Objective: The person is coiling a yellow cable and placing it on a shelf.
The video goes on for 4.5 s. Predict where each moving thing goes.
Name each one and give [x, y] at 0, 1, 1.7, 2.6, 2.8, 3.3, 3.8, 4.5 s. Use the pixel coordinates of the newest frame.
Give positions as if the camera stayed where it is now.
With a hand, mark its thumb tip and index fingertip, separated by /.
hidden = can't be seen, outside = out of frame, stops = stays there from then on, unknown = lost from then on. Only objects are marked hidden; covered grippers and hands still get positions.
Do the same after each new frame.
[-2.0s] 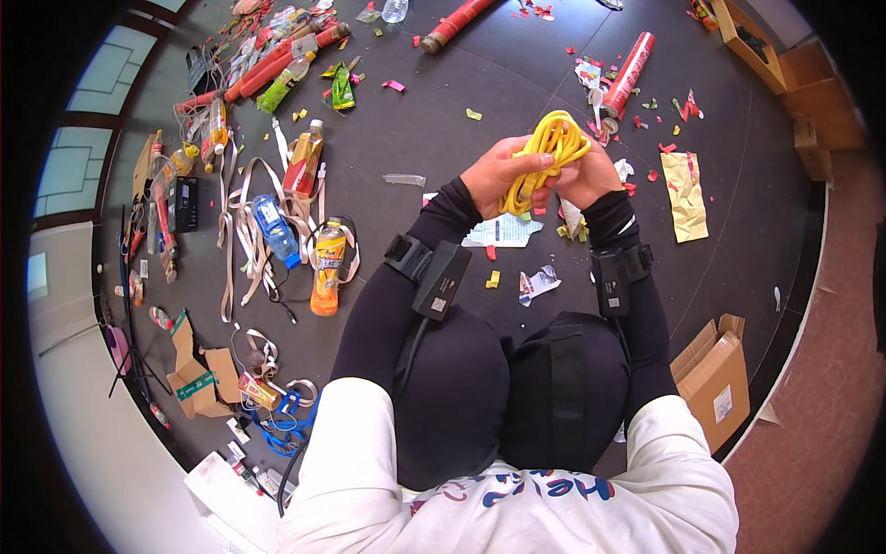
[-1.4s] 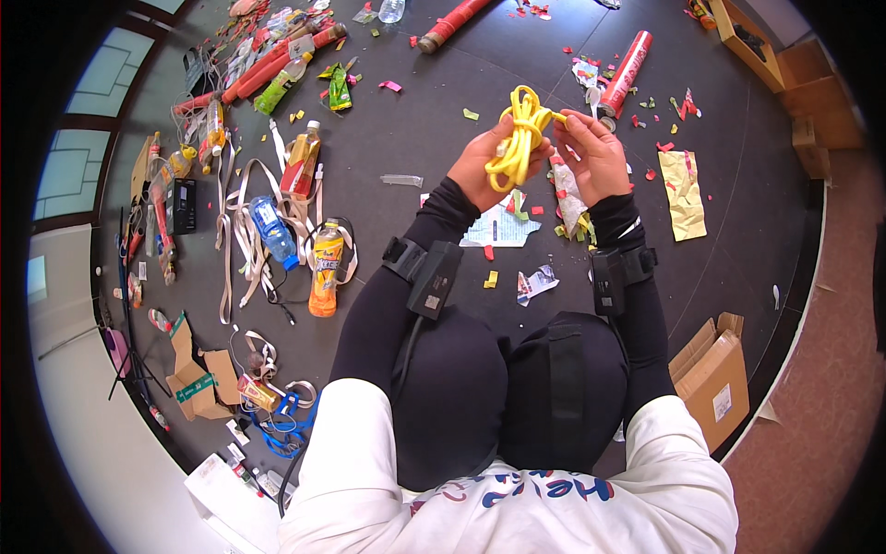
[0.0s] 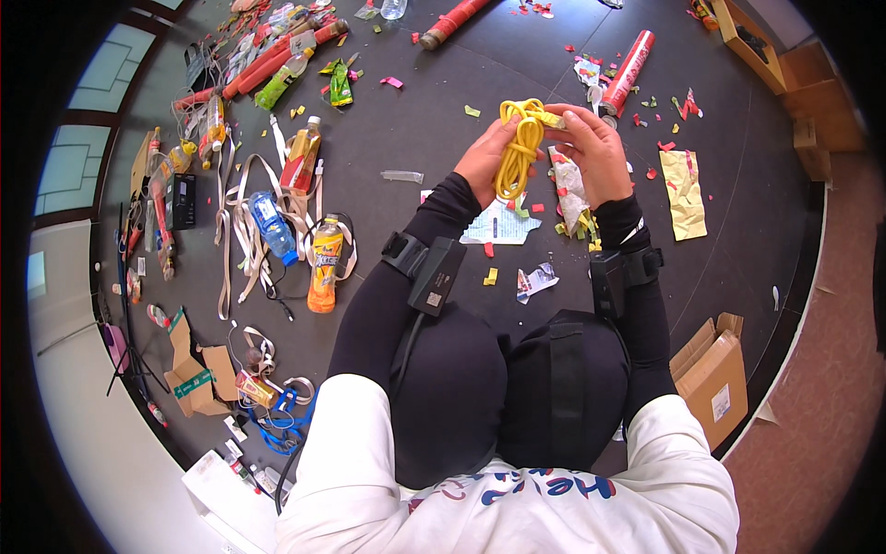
coiled yellow cable: [522, 145] [535, 169] [543, 163] [534, 175] [536, 174] [532, 163] [530, 163] [518, 165]
left hand: [512, 114]/[531, 123] [524, 118]/[525, 122] [529, 124]/[530, 121] [515, 141]/[523, 140] [507, 134]/[519, 132] [521, 129]/[519, 127] [521, 137]/[520, 126] [500, 139]/[509, 138]
right hand: [569, 116]/[553, 109] [544, 145]/[538, 132] [562, 136]/[549, 124] [546, 137]/[536, 133] [548, 135]/[542, 131] [540, 140]/[539, 137] [531, 148]/[537, 148] [523, 149]/[528, 133]

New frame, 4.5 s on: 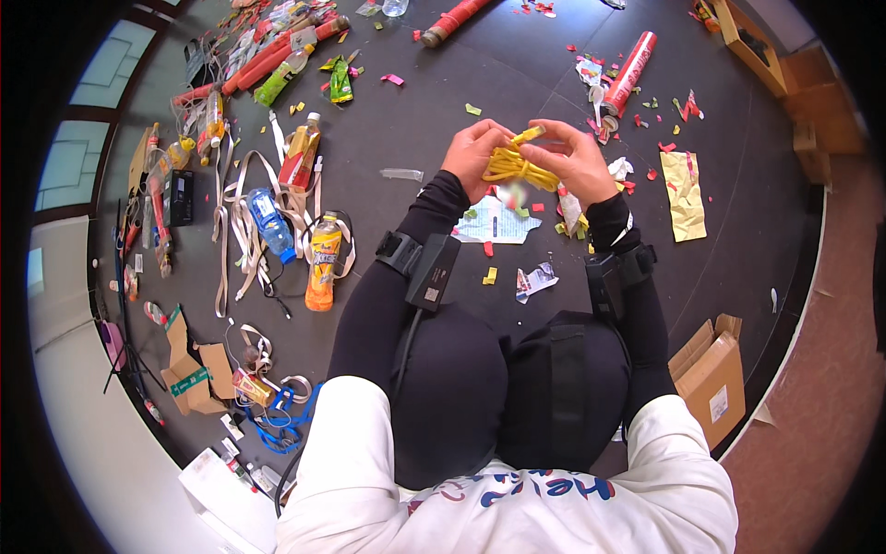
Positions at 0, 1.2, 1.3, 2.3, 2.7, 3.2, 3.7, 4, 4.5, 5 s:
coiled yellow cable: [519, 165] [518, 138] [516, 133] [483, 135] [484, 152] [494, 158] [506, 134] [516, 83] [526, 142] [534, 123]
left hand: [501, 138]/[510, 137] [489, 112]/[498, 109] [480, 108]/[496, 106] [501, 121]/[503, 122] [496, 132]/[498, 139] [510, 133]/[515, 149] [519, 100]/[527, 123] [520, 39]/[537, 68] [524, 88]/[552, 127] [504, 93]/[548, 100]
right hand: [525, 149]/[529, 132] [560, 123]/[556, 127] [559, 122]/[555, 126] [521, 160]/[522, 158] [512, 178]/[519, 182] [514, 175]/[524, 189] [529, 159]/[535, 166] [550, 111]/[554, 135] [591, 111]/[572, 140] [602, 118]/[574, 111]

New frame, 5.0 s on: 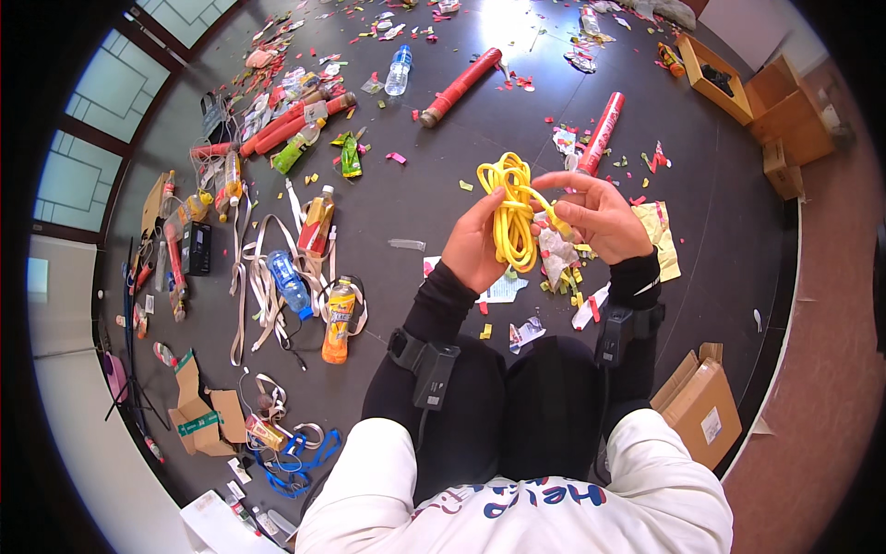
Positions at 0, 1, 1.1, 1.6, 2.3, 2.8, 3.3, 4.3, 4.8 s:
coiled yellow cable: [514, 209] [508, 194] [507, 195] [509, 202] [543, 224] [548, 218] [527, 215] hidden hidden
left hand: [492, 187]/[524, 189] [512, 217]/[529, 180] [514, 216]/[530, 179] [527, 214]/[525, 183] [556, 268]/[558, 248] [558, 251]/[550, 241] [545, 270]/[542, 230] unknown
right hand: [560, 202]/[542, 198] [533, 222]/[530, 187] [533, 219]/[530, 183] [535, 231]/[547, 187] [557, 208]/[538, 168] [546, 180]/[552, 162] [534, 176]/[541, 182] unknown

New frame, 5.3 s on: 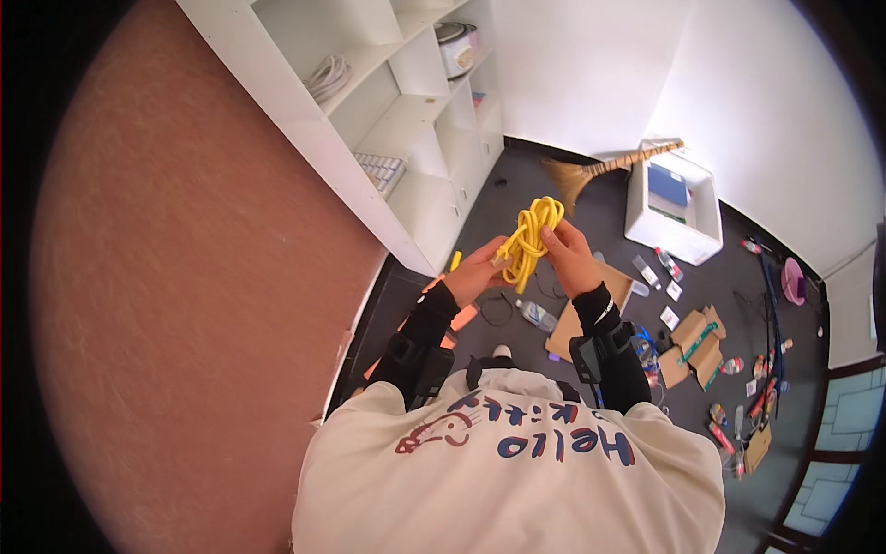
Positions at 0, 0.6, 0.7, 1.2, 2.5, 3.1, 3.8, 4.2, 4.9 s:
coiled yellow cable: [529, 242] [421, 134] [411, 116] [372, 28] [345, 38] [343, 48] hidden hidden hidden
left hand: [509, 253]/[521, 243] [412, 155]/[437, 158] [402, 142]/[424, 144] [363, 49]/[363, 58] [352, 52]/[355, 59] [378, 235]/[373, 235] [566, 441]/[560, 440] [568, 488]/[563, 489] [651, 515]/[642, 521]
right hand: [543, 230]/[533, 219] [436, 132]/[429, 148] [421, 118]/[416, 134] [379, 48]/[374, 46] [361, 61]/[357, 53] [376, 233]/[381, 236] [561, 442]/[564, 439] [548, 501]/[551, 497] outside

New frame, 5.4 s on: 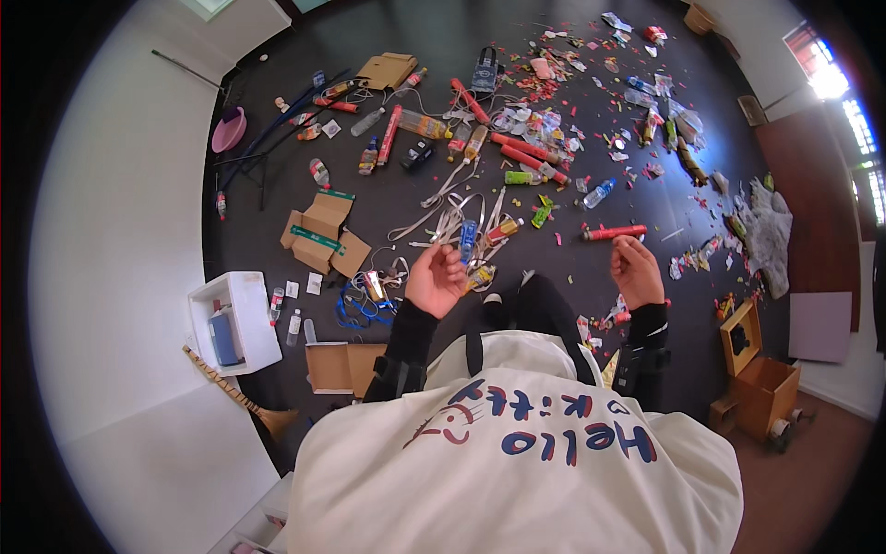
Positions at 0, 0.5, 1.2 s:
left hand: [440, 243]/[444, 255] [441, 150]/[448, 154] [363, 74]/[365, 75]
right hand: [624, 240]/[617, 239] [598, 98]/[593, 100] [539, 50]/[534, 51]

